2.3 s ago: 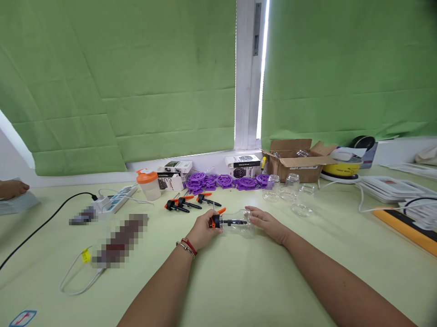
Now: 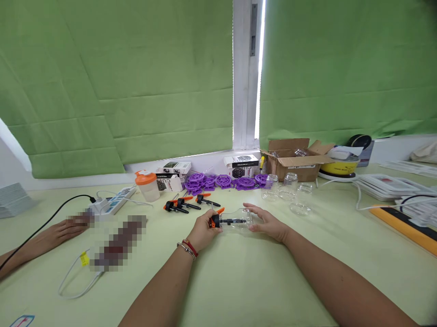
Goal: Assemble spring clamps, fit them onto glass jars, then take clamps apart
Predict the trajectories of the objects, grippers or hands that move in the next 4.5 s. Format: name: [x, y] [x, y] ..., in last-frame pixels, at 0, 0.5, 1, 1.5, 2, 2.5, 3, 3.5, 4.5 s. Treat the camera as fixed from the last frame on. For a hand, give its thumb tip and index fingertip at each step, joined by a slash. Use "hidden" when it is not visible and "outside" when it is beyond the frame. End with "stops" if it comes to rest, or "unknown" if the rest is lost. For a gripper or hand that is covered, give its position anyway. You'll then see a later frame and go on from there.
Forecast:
black and orange pump clamp: [218, 220] [218, 220] [218, 220] [219, 217] [242, 191] [237, 180] stops
clear glass jar: [238, 222] [238, 221] [238, 221] [239, 220] [242, 208] [238, 193] stops
black and orange pump clamp: [203, 200] [203, 200] [203, 200] [203, 200] [203, 200] [203, 200] [203, 200] [204, 201] [201, 209]
left hand: [223, 230]/[220, 220] [222, 230]/[220, 220] [221, 230]/[220, 220] [221, 225]/[220, 208] [219, 219]/[211, 198] [214, 216]/[211, 200] [201, 211]/[199, 206] [200, 207]/[196, 208] [202, 203]/[200, 208]
right hand: [250, 228]/[243, 210] [249, 226]/[243, 210] [249, 226]/[243, 209] [243, 232]/[240, 205] [240, 212]/[246, 199] [236, 198]/[244, 188] [228, 202]/[230, 192] [221, 206]/[218, 206] [284, 203]/[314, 194]

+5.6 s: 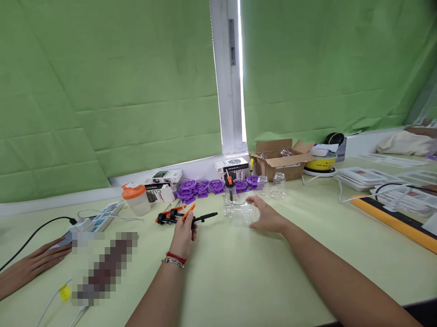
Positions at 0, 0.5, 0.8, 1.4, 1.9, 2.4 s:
black and orange pump clamp: [194, 219] [196, 222] [197, 222] [205, 224] [213, 227] [215, 227]
clear glass jar: [242, 213] [241, 217] [240, 218] [234, 225] stops
left hand: [192, 211]/[194, 218] [195, 212]/[196, 219] [195, 212]/[196, 220] [204, 215]/[205, 222] [210, 218]/[213, 224] [211, 217]/[215, 224]
right hand: [251, 225]/[247, 202] [251, 228]/[244, 205] [250, 229]/[242, 206] [243, 239]/[234, 211] stops

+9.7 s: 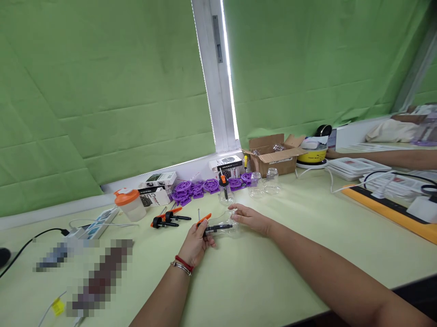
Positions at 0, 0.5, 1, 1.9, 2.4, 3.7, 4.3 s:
left hand: [209, 219]/[211, 217] [205, 218]/[210, 223] [201, 216]/[206, 225] [201, 217]/[204, 227] [199, 217]/[202, 223] stops
right hand: [234, 216]/[229, 210] [233, 210]/[227, 215] [233, 232]/[227, 208] [232, 220]/[228, 216] [233, 238]/[228, 211] [233, 243]/[227, 218] [230, 225]/[225, 207]

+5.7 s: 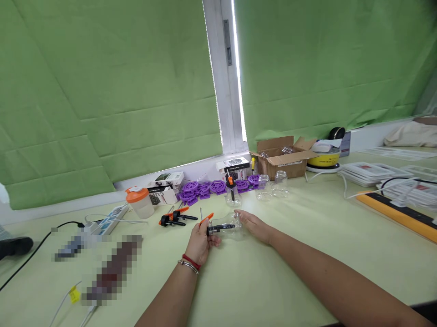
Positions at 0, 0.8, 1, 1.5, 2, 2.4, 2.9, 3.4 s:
right hand: [240, 215]/[232, 214] [239, 219]/[232, 217] [240, 212]/[236, 222] [241, 211]/[235, 218] [240, 227]/[234, 211] [240, 213]/[234, 219] [240, 218]/[233, 210] [241, 230]/[233, 212]

